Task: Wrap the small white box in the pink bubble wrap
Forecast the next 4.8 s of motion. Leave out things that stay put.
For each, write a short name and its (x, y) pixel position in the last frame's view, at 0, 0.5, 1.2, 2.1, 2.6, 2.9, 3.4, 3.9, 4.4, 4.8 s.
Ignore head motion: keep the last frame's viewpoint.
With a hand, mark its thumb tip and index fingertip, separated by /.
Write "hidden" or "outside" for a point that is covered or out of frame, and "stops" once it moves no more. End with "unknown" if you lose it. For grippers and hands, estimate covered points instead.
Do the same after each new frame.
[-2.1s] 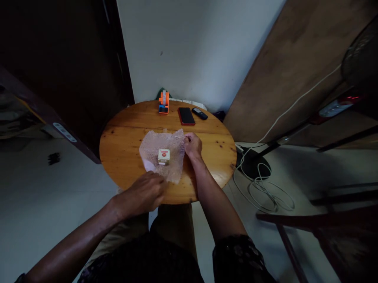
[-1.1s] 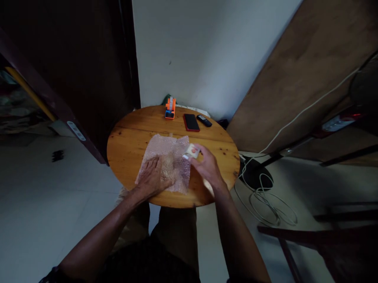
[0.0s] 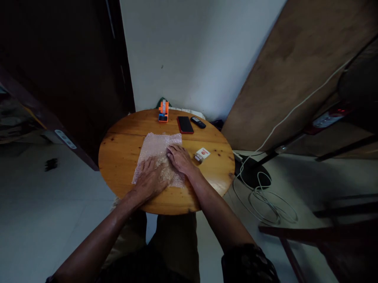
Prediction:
small white box with red logo: (202, 155) (202, 154) (165, 157) (163, 159) (163, 159) (165, 158) (165, 160) stops
pink bubble wrap sheet: (160, 160) (160, 160) (160, 160) (155, 167) (159, 157) (159, 151) (162, 150) (165, 152) (164, 151) (164, 154)
left hand: (167, 179)/(163, 164) (173, 186)/(171, 171) (154, 179)/(155, 171) (155, 183)/(155, 172) (158, 167)/(158, 167) (159, 162)/(158, 163) (160, 160)/(159, 162) (161, 160)/(159, 163) (161, 160)/(158, 162) (160, 161)/(165, 153)
right hand: (169, 154)/(166, 148) (194, 155)/(198, 144) (169, 165)/(163, 149) (171, 185)/(167, 179) (170, 170)/(169, 169) (168, 164)/(169, 167) (170, 161)/(170, 163) (170, 161)/(171, 164) (170, 160)/(172, 164) (171, 154)/(175, 162)

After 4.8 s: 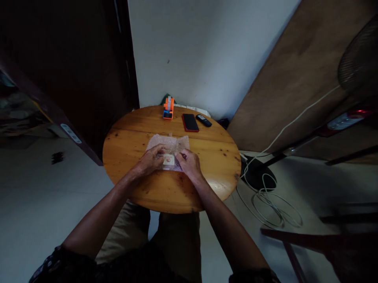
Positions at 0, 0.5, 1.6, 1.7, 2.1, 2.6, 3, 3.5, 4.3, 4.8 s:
pink bubble wrap sheet: (168, 152) (167, 150) (160, 150) (162, 151) (163, 150) (163, 150) (165, 149) (173, 152) (172, 152) (169, 151)
left hand: (163, 158)/(168, 151) (164, 157)/(168, 157) (147, 161)/(140, 165) (148, 159)/(145, 160) (163, 156)/(159, 157) (157, 155)/(155, 156) (165, 154)/(162, 154) (167, 159)/(168, 160) (170, 160)/(170, 161) (173, 158)/(170, 162)
right hand: (175, 152)/(178, 159) (170, 161)/(166, 161) (165, 163)/(162, 161) (165, 163)/(161, 161) (163, 163)/(163, 153) (164, 164)/(162, 159) (166, 166)/(165, 160) (184, 158)/(180, 153) (179, 156)/(179, 150) (177, 154)/(178, 149)

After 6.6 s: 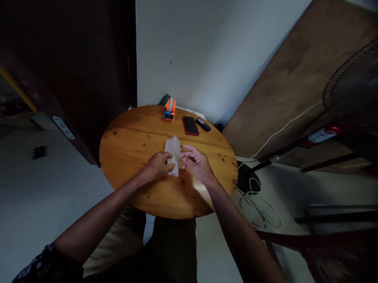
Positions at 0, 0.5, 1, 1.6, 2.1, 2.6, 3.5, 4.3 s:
pink bubble wrap sheet: (172, 157) (174, 156) (174, 157) (174, 155) (175, 154) (177, 154) (175, 156) (171, 167)
left hand: (172, 165)/(172, 162) (172, 165)/(175, 153) (171, 165)/(178, 162) (171, 166)/(179, 162) (172, 166)/(179, 162) (172, 166)/(180, 162) (170, 164)/(171, 156) (171, 169)/(173, 161)
right hand: (182, 160)/(180, 147) (181, 159)/(175, 148) (185, 155)/(181, 147) (175, 147)/(177, 147) (177, 143)/(176, 146) (177, 146)/(176, 143) (175, 151)/(177, 149) (176, 172)/(171, 170)

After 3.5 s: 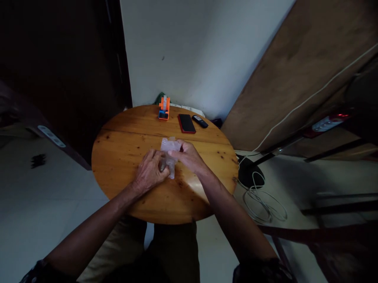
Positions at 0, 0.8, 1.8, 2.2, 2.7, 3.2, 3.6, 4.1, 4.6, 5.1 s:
small white box with red logo: (168, 167) (166, 171) (165, 167) (167, 162) (167, 163) (168, 162) (166, 162) (165, 161) stops
pink bubble wrap sheet: (169, 157) (166, 170) (167, 162) (167, 158) (167, 160) (168, 160) (166, 161) stops
left hand: (165, 166)/(165, 157) (166, 172)/(168, 163) (169, 161)/(170, 157) (170, 157)/(168, 148) (170, 158)/(166, 146) (170, 159)/(167, 145) (167, 154)/(165, 144) (165, 155)/(163, 144) stops
right hand: (169, 153)/(171, 150) (171, 175)/(166, 173) (167, 156)/(167, 154) (170, 150)/(171, 153) (170, 152)/(170, 155) (169, 148)/(167, 150) (169, 153)/(163, 154) (168, 156)/(164, 155) (166, 162)/(163, 160) (183, 148)/(181, 152)

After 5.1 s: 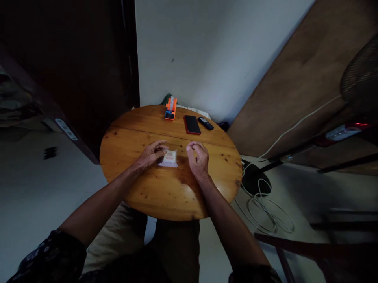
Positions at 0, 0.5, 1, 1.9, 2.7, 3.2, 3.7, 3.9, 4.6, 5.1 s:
left hand: (167, 152)/(166, 143) (159, 145)/(157, 139) (159, 146)/(157, 141) (159, 145)/(158, 142) (166, 154)/(163, 154) (170, 156)/(163, 156) (167, 157)/(164, 156) (166, 158)/(166, 154) (165, 159)/(170, 158) (161, 152)/(163, 154)
right hand: (187, 147)/(185, 151) (188, 146)/(187, 150) (188, 147)/(186, 150) (186, 148)/(183, 150) (171, 138)/(172, 144) (173, 145)/(174, 148) (172, 157)/(171, 161) (172, 158)/(171, 163) (173, 156)/(171, 160) (179, 146)/(177, 150)

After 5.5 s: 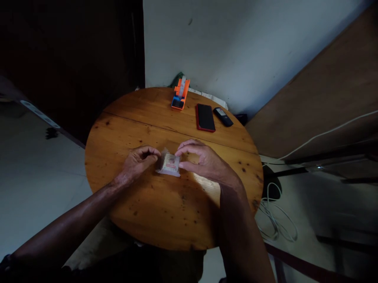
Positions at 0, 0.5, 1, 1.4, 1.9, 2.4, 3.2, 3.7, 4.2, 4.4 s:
small white box with red logo: (171, 164) (171, 164) (174, 167) (172, 166) (174, 166) (175, 173) (177, 176) stops
pink bubble wrap sheet: (169, 164) (170, 164) (176, 162) (174, 161) (176, 155) (179, 157) (175, 162) (177, 154) (174, 155) (173, 155)
left hand: (158, 156)/(160, 156) (164, 165)/(164, 150) (174, 174)/(168, 142) (173, 173)/(166, 140) (173, 173)/(168, 139) (170, 181)/(176, 150) (169, 163)/(171, 144) (162, 154)/(163, 140) (164, 155)/(159, 145) (165, 159)/(158, 145)
right hand: (179, 162)/(175, 158) (173, 156)/(171, 160) (191, 134)/(188, 139) (182, 146)/(182, 134) (185, 139)/(186, 130) (194, 132)/(195, 127) (166, 156)/(175, 148) (191, 136)/(192, 146) (184, 141)/(187, 145) (186, 141)/(187, 147)

